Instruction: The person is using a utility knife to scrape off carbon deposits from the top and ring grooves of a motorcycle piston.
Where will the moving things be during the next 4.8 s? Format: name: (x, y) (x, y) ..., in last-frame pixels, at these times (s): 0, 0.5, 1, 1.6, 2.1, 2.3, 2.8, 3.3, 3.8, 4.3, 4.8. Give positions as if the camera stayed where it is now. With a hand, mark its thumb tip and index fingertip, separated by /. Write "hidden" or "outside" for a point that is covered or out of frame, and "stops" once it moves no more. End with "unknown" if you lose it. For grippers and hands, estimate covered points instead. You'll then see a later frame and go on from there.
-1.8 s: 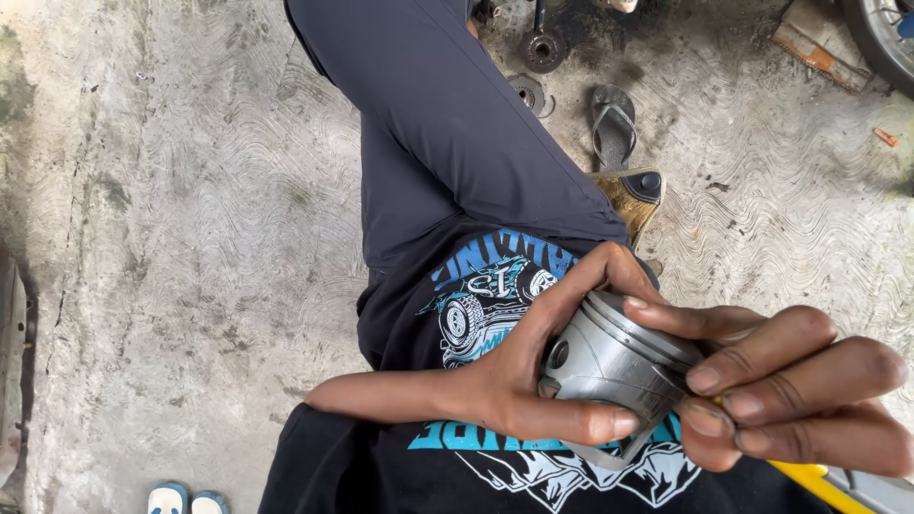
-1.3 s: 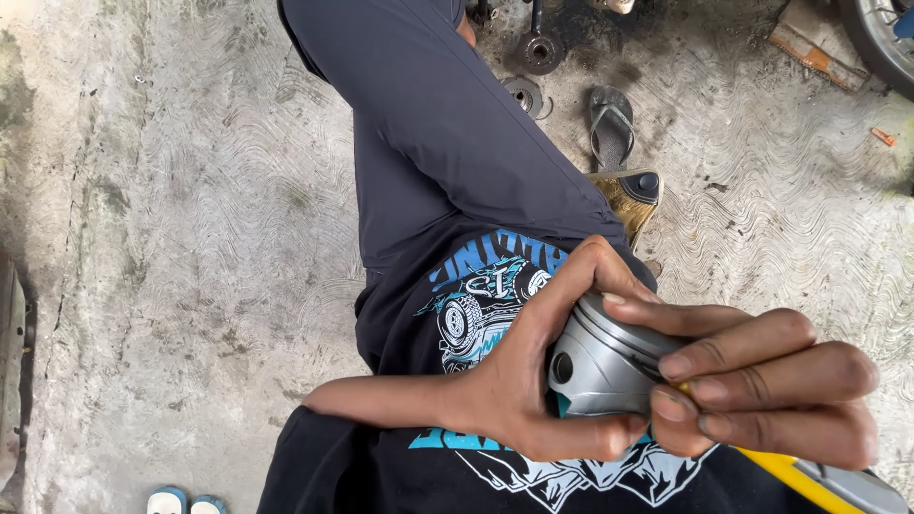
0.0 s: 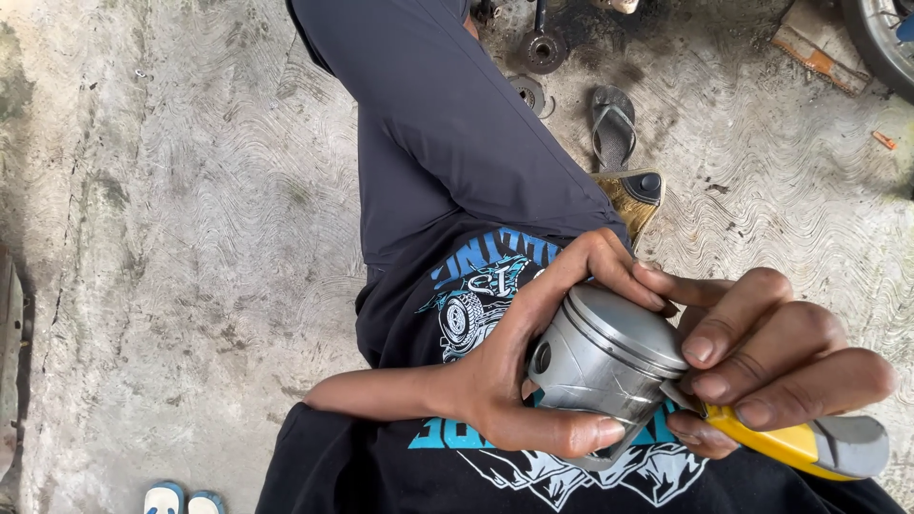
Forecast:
silver motorcycle piston: (606, 368) (608, 374) (597, 371) (587, 356) (589, 372) (591, 374) (605, 390) (611, 387) (613, 370) (589, 367) (581, 374)
yellow and gray utility knife: (778, 435) (784, 435) (770, 432) (756, 435) (731, 435) (731, 439) (754, 448) (768, 464) (754, 466) (727, 431) (730, 439)
left hand: (600, 425)/(644, 313) (596, 426)/(645, 321) (570, 402)/(639, 307) (536, 346)/(636, 287) (546, 381)/(631, 309) (553, 398)/(634, 318) (584, 437)/(645, 331) (611, 446)/(647, 330) (628, 444)/(639, 324) (561, 388)/(638, 306) (548, 388)/(642, 316)
right hand: (682, 427)/(771, 413) (681, 451)/(773, 424) (728, 448)/(752, 410) (692, 426)/(781, 424) (683, 458)/(716, 442) (684, 462)/(722, 461) (723, 485)/(730, 468) (690, 466)/(707, 443) (665, 450)/(677, 425) (654, 445)/(682, 427) (680, 469)/(708, 468)

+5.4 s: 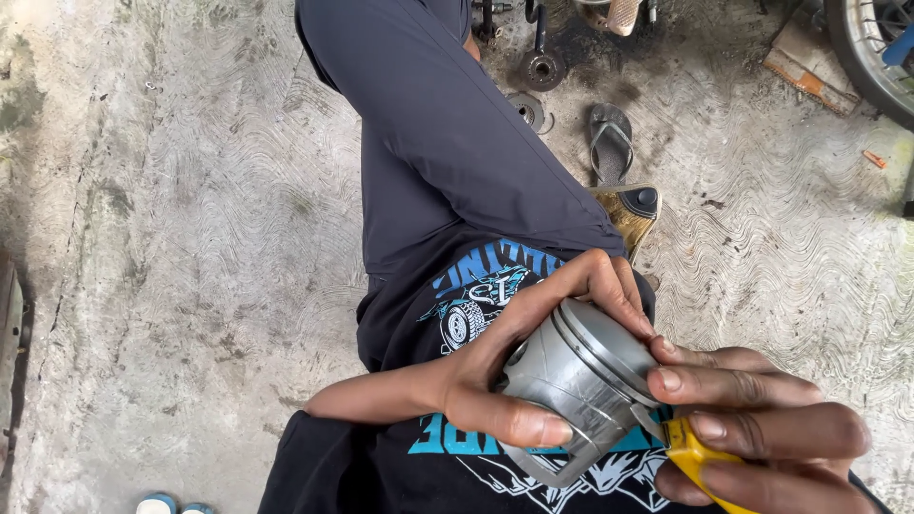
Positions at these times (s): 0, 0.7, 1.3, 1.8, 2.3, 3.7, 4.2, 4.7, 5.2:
silver motorcycle piston: (580, 388) (592, 388) (573, 372) (582, 376) (588, 375) (563, 359) (607, 322) (599, 311) (586, 332)
yellow and gray utility knife: (707, 465) (693, 461) (695, 455) (699, 460) (710, 464) (726, 448) (745, 403) (721, 421) (743, 439)
left hand: (550, 429)/(635, 336) (580, 445)/(628, 339) (546, 396)/(624, 316) (554, 405)/(634, 322) (579, 429)/(627, 321) (524, 357)/(616, 301) (601, 324)/(620, 194) (612, 378)/(645, 239) (588, 384)/(640, 284)
right hand: (668, 486)/(731, 474) (652, 471)/(700, 467) (675, 452)/(676, 432) (654, 451)/(724, 469) (664, 467)/(736, 457) (655, 445)/(730, 446) (677, 365)/(721, 356) (652, 394)/(694, 384) (670, 413)/(742, 411)

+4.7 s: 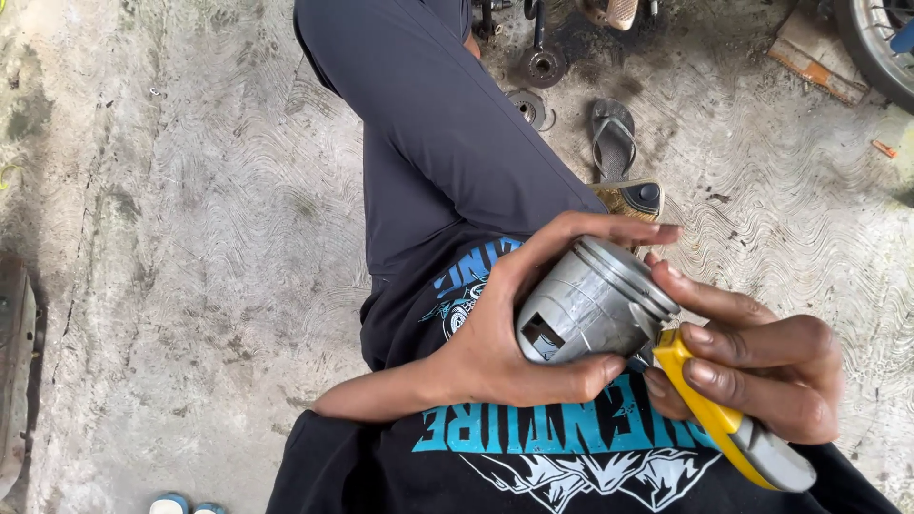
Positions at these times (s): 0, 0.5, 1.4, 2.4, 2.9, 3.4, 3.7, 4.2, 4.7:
silver motorcycle piston: (596, 307) (583, 328) (593, 339) (590, 345) (577, 330) (579, 338) (585, 340) (594, 349) (591, 335)
yellow and gray utility knife: (721, 415) (744, 432) (733, 442) (740, 440) (735, 432) (732, 440) (740, 446) (714, 433) (740, 424)
left hand: (610, 374)/(640, 234) (584, 380)/(635, 279) (609, 405)/(649, 290) (601, 407)/(633, 298) (544, 341)/(627, 265) (565, 377)/(626, 274) (588, 397)/(634, 277) (618, 410)/(643, 289) (601, 393)/(637, 284)
right hand: (653, 390)/(693, 379) (671, 408)/(742, 404) (657, 424)/(702, 408) (676, 418)/(710, 410) (713, 390)/(689, 376) (703, 406)/(710, 405) (667, 429)/(720, 413) (621, 403)/(666, 377) (696, 403)/(726, 393)

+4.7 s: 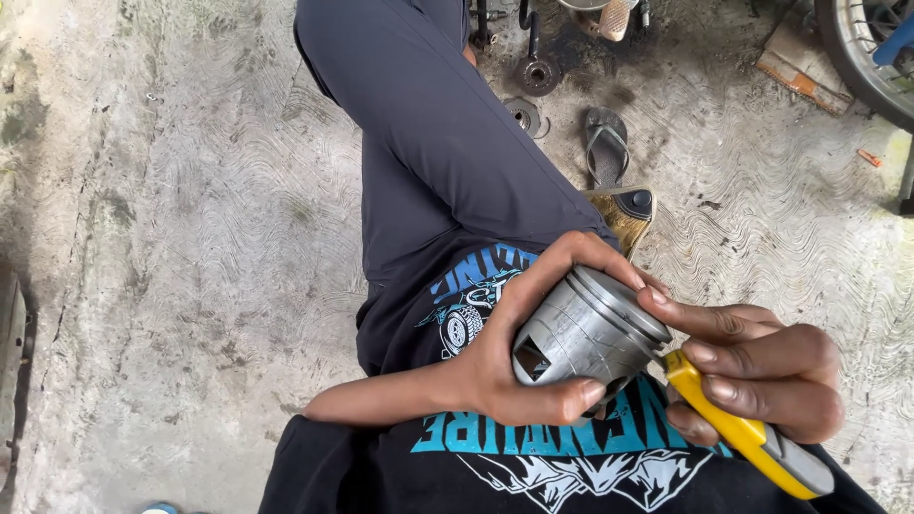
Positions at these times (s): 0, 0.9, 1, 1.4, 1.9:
silver motorcycle piston: (587, 336) (597, 352) (598, 331) (605, 308) (599, 316)
yellow and gray utility knife: (735, 424) (749, 449) (749, 420) (735, 404) (728, 413)
left hand: (597, 392)/(631, 286) (558, 365)/(652, 279) (582, 361)/(622, 202) (620, 358)/(639, 205) (581, 340)/(637, 253)
right hand: (691, 405)/(720, 393) (711, 424)/(754, 431) (729, 375)/(702, 363) (664, 368)/(710, 349) (666, 380)/(689, 366)

